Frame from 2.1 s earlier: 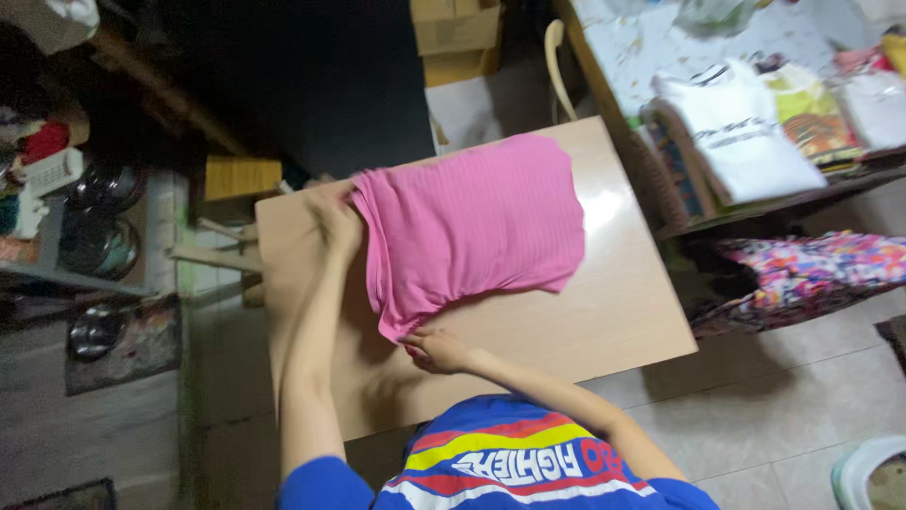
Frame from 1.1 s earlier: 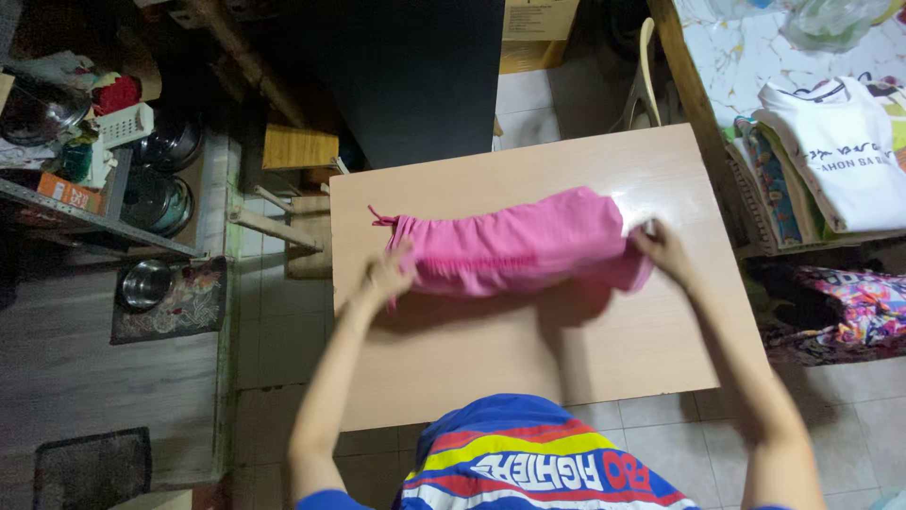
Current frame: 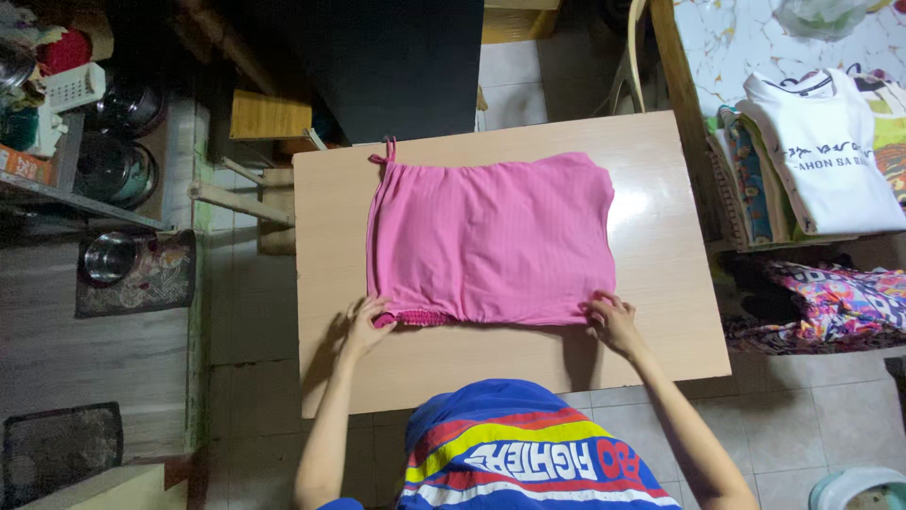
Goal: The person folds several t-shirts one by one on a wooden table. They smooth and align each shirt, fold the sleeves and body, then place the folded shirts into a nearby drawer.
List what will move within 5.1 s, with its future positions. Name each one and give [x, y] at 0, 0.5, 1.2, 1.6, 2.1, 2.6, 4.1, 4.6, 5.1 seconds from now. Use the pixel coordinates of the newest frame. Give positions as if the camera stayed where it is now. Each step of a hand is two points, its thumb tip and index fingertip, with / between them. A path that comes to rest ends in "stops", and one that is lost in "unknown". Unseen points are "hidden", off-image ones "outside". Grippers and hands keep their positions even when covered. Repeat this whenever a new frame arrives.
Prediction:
pink top with yellow print: [493, 242] [491, 233] [493, 267] [495, 266] [493, 280] [485, 286] stops
left hand: [395, 322]/[391, 309] [388, 263]/[387, 261] [388, 300]/[391, 284] [386, 247]/[392, 232] [389, 251]/[392, 233] [387, 292]/[391, 273] [379, 301]/[383, 284] [376, 277]/[371, 272] [376, 282]/[363, 276]
right hand: [588, 322]/[586, 305] [588, 258]/[592, 262] [582, 272]/[589, 268] [583, 201]/[590, 190] [587, 212]/[584, 215] [576, 268]/[585, 260] [605, 265]/[610, 253] [606, 240]/[618, 241] [581, 297]/[592, 291]

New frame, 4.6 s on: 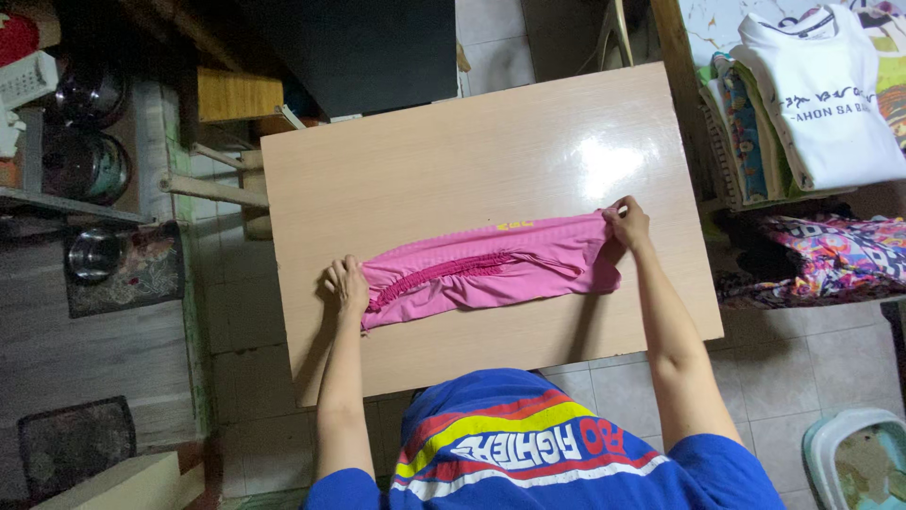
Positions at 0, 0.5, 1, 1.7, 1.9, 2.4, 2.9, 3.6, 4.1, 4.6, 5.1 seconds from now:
pink top with yellow print: [486, 266] [483, 265] [479, 276] [500, 274] [513, 271] [547, 263] [538, 259] [534, 257] [528, 256] [535, 269] [721, 335]
left hand: [361, 260]/[356, 255] [361, 266]/[347, 260] [352, 263]/[340, 257] [392, 277]/[370, 271] [417, 274]/[412, 262] [472, 261]/[471, 247] [503, 256]/[484, 243] [526, 319]/[540, 295] [506, 299]/[491, 293] [513, 305]/[520, 294] [703, 346]/[697, 312]
right hand: [602, 206]/[614, 205] [576, 267]/[588, 261] [577, 275]/[583, 260] [453, 284]/[454, 255] [450, 284]/[456, 256] [588, 249]/[593, 240] [591, 244]/[598, 233] [569, 210]/[576, 203] [561, 258]/[575, 253] [559, 286]/[548, 284] [760, 332]/[732, 330]

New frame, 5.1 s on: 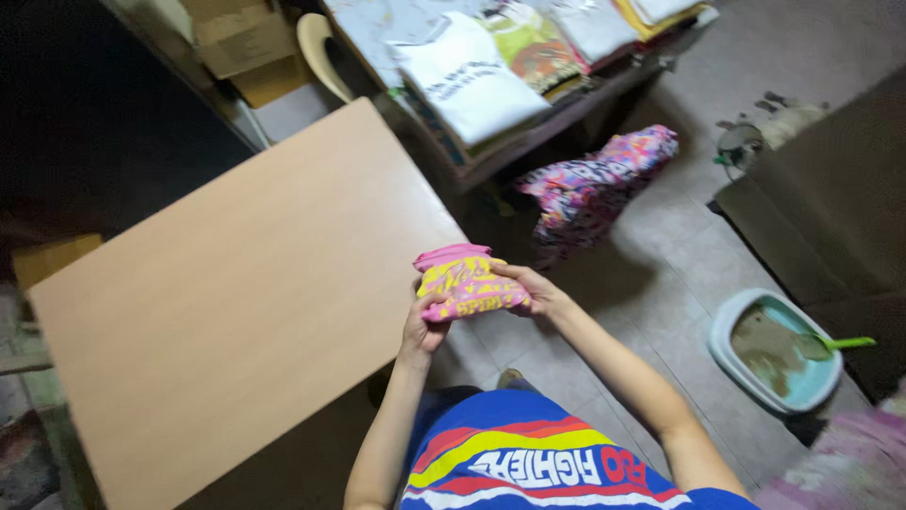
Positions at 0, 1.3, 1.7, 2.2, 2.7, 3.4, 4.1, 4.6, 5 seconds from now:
pink top with yellow print: [464, 283] [640, 63] [676, 13] outside outside outside outside stops
multicolored patterned garment: [595, 187] [595, 187] [595, 187] [595, 187] [595, 187] [595, 187] [594, 198] [591, 205] [605, 193]
left hand: [441, 299]/[438, 274] [594, 87]/[594, 70] [631, 29]/[628, 13] [649, 9]/outside [630, 42]/[613, 37] [603, 22]/[596, 30] [617, 175]/[593, 181] [570, 172]/[563, 173] [594, 153]/[587, 150]
right hand: [495, 267]/[480, 276] [651, 77]/[630, 87] [687, 22]/[667, 31] outside [657, 8]/[647, 5] [643, 25]/outside [635, 168]/[615, 163] [618, 162]/[613, 166] [608, 169]/[592, 145]

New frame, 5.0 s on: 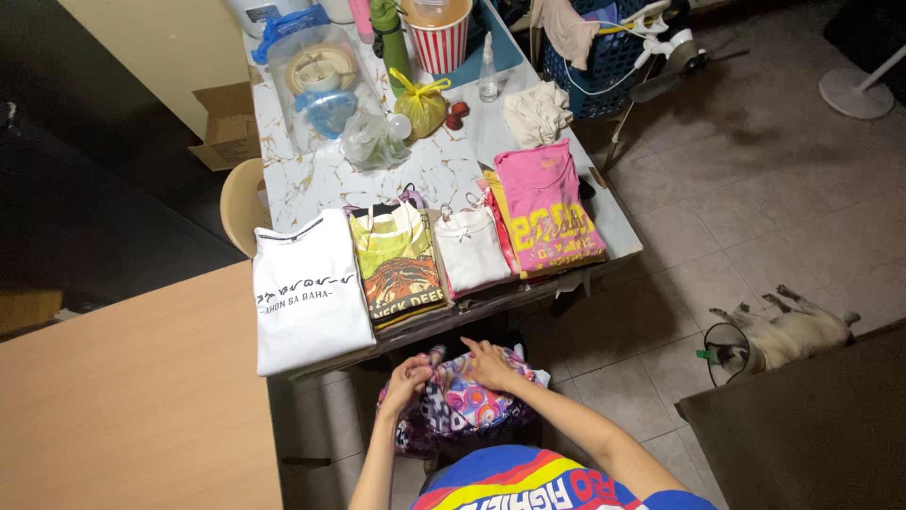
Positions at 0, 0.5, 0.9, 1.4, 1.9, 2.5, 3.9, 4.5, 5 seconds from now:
multicolored patterned garment: [460, 401] [458, 399] [450, 378] [453, 369] [386, 413] [392, 410] [446, 403] stops
gray tie-dye t-shirt: hidden hidden hidden hidden [484, 387] [485, 384] [534, 367] [157, 483] [3, 489]
left hand: [435, 367]/[432, 359] [411, 370]/[410, 363] [374, 343]/[376, 336] [444, 358]/[411, 328] [306, 420]/[320, 397] [321, 404]/[335, 383] [525, 388]/[505, 333] [155, 429]/[168, 403] outside
right hand: [468, 376]/[461, 342] [468, 349]/[450, 344] [481, 296]/[471, 283] [448, 309]/[441, 312] [505, 367]/[512, 362] [501, 365]/[508, 364] [635, 317]/[647, 304] [152, 420]/[138, 396] outside

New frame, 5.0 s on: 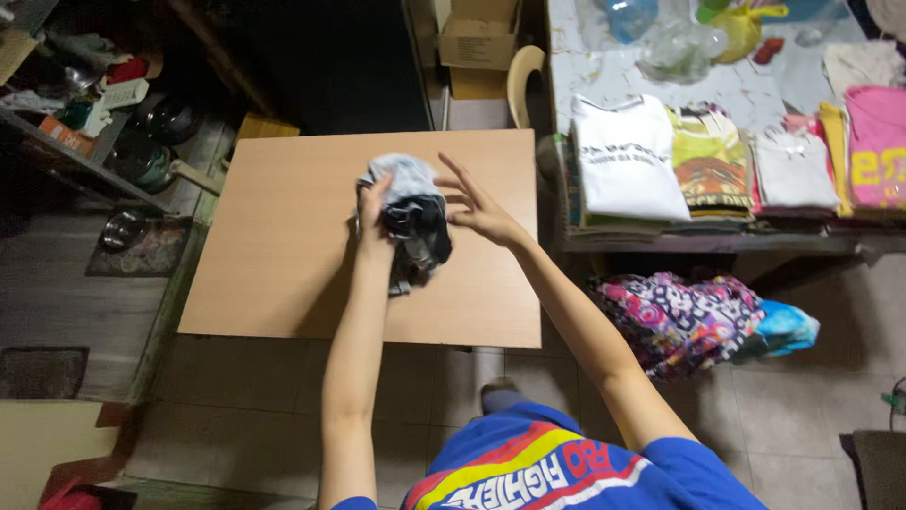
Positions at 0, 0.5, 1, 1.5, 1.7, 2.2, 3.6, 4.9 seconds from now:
gray tie-dye t-shirt: [405, 220] [390, 246] [364, 237] [378, 234] [367, 216] [360, 224] [379, 167] [395, 227]
left hand: [390, 175]/[397, 166] [409, 200]/[389, 173] [388, 190]/[380, 179] [351, 186]/[359, 184] [302, 155]/[321, 158] [337, 145]/[350, 146] [373, 218]/[381, 191] [370, 211]/[378, 200]
right hand: [444, 219]/[444, 158] [421, 188]/[419, 192] [395, 179]/[392, 183] [416, 174]/[407, 176] [433, 165]/[429, 173] [398, 182]/[399, 173] [364, 137]/[363, 121] [340, 149]/[339, 153]

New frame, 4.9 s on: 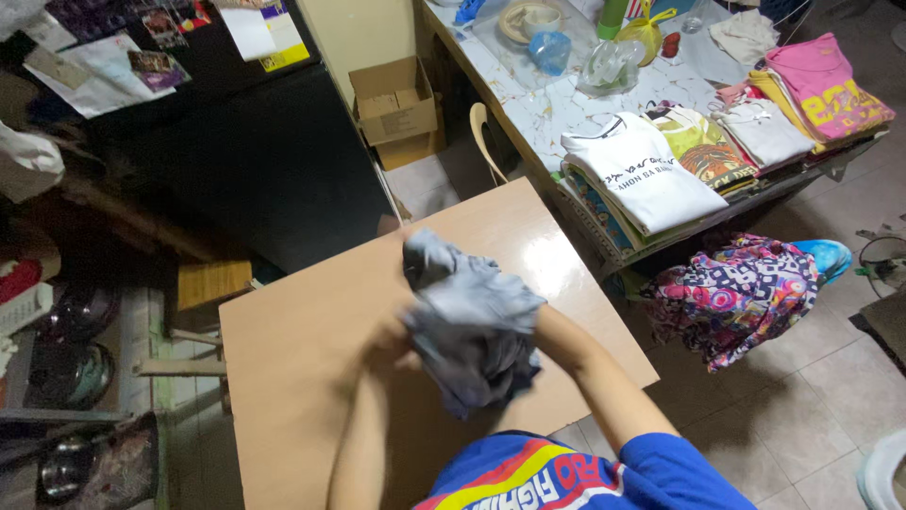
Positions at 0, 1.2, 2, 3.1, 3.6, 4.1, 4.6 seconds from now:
gray tie-dye t-shirt: [471, 326] [450, 247] [431, 323] [438, 314] [363, 347] [366, 350] [387, 336]
left hand: [424, 320]/[421, 304] [331, 304]/[345, 296] [488, 357]/[455, 324] [395, 320]/[384, 296] [309, 344]/[309, 322] [339, 332]/[342, 311] [373, 331]/[378, 313]
right hand: [391, 267]/[382, 272] [564, 139]/[542, 141] [429, 288]/[419, 291] [426, 275]/[420, 276] [428, 296]/[431, 298] [456, 307]/[456, 311] [430, 329]/[414, 320]

